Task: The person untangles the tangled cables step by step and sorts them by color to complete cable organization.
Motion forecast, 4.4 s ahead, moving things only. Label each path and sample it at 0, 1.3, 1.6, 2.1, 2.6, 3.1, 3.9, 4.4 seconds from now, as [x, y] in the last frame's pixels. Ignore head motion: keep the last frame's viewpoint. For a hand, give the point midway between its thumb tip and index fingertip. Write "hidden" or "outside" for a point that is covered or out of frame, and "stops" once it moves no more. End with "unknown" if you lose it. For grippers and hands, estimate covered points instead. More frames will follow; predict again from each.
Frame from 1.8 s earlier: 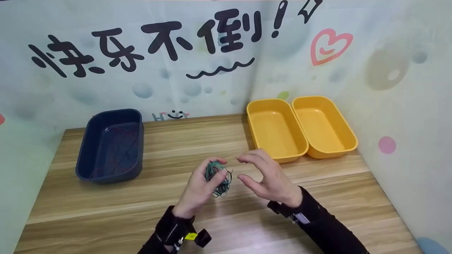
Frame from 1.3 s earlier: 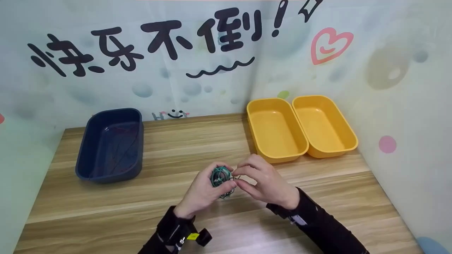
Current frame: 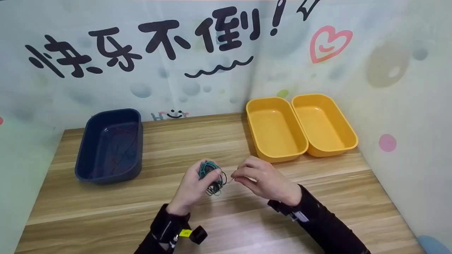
tangled bundle of green and black cables: [211, 177] [208, 181] [203, 177] [191, 171] [177, 167] [175, 168] [183, 177] [186, 182]
thin green cable: [230, 181] [228, 177] [225, 176] [215, 185] [209, 187] [214, 178] [225, 171] [230, 167]
left hand: [220, 166] [215, 164] [207, 160] [192, 152] [176, 149] [175, 150] [189, 162] [193, 173]
right hand: [232, 174] [237, 168] [237, 170] [229, 187] [230, 192] [240, 177] [248, 156] [256, 145]

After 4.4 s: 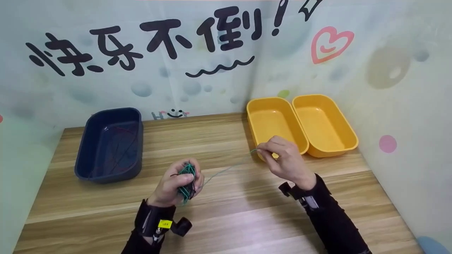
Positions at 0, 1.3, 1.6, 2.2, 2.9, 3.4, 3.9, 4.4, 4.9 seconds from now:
tangled bundle of green and black cables: [186, 181] [150, 166] [153, 162] [157, 163] [161, 162] [162, 162] [164, 162] stops
thin green cable: [230, 167] [268, 130] [269, 126] [282, 119] [288, 122] [277, 129] [270, 138] [269, 134] [269, 132]
left hand: [194, 172] [157, 151] [155, 144] [159, 143] [162, 144] [163, 143] [165, 144] stops
right hand: [256, 145] [283, 130] [291, 125] [300, 120] [308, 123] [302, 130] [296, 140] [290, 143] [289, 143]

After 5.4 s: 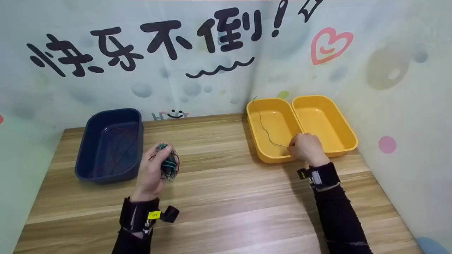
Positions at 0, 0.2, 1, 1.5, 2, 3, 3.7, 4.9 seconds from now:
tangled bundle of green and black cables: [169, 163] [170, 163] [179, 164] [196, 170] [209, 172] [218, 175] [212, 172] [208, 179]
thin black cable: hidden hidden hidden hidden hidden hidden [227, 172] [235, 162]
left hand: [170, 145] [171, 145] [177, 143] [191, 150] [209, 156] [223, 162] [216, 158] [214, 163]
right hand: [288, 144] [289, 142] [282, 130] [271, 132] [240, 161] [223, 174] [227, 170] [250, 147]

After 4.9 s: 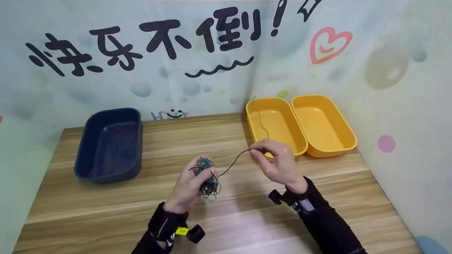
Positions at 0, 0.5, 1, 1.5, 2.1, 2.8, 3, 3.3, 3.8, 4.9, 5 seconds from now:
tangled bundle of green and black cables: [207, 179] [210, 186] [199, 180] [180, 177] [179, 186] [187, 196] [184, 195] [175, 193] [172, 191] [162, 165] [163, 165]
thin black cable: [234, 161] [239, 160] [234, 161] [222, 172] [228, 167] [235, 165] [234, 165] [232, 162] [232, 159] [239, 132] [242, 134]
left hand: [214, 162] [219, 174] [207, 167] [189, 167] [189, 179] [195, 196] [192, 197] [184, 194] [181, 189] [170, 152] [171, 152]
right hand: [249, 146] [255, 137] [258, 138] [252, 161] [260, 152] [268, 140] [269, 140] [271, 137] [276, 133] [287, 120] [289, 120]

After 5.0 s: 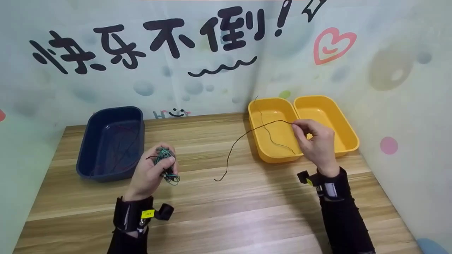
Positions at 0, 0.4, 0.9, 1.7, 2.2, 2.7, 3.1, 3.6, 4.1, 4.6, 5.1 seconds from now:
tangled bundle of green and black cables: [166, 164] [170, 165] [173, 166] [174, 167] [176, 167] [176, 167] [175, 167] [176, 165] [174, 159] [180, 160] [192, 164]
thin black cable: [244, 134] [273, 112] [307, 108] [314, 122] [314, 126] [314, 125] [314, 126] [317, 123] stops
left hand: [174, 152] [178, 153] [181, 154] [182, 154] [184, 154] [184, 154] [184, 153] [184, 151] [178, 144] [184, 144] [198, 150]
right hand: [292, 120] [318, 115] [348, 118] [346, 131] [338, 136] [336, 141] [336, 140] [335, 136] [313, 123] [275, 127] [235, 150]

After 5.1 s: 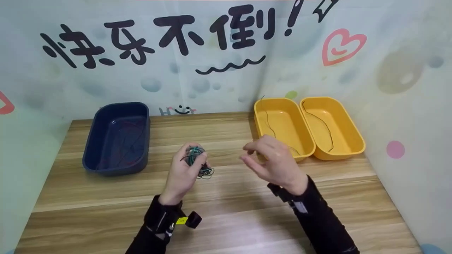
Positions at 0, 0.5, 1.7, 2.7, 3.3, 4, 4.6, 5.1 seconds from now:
tangled bundle of green and black cables: [198, 162] [205, 164] [204, 165] [193, 160] [199, 167] [205, 178] [189, 182] [167, 165]
thin black cable: hidden hidden [217, 172] [217, 168] [220, 162] [225, 158] [221, 160] [209, 158]
left hand: [205, 147] [213, 152] [211, 151] [197, 145] [203, 151] [211, 167] [196, 173] [164, 150]
right hand: [242, 149] [216, 167] [217, 168] [225, 165] [226, 156] [237, 143] [239, 142] [233, 152]

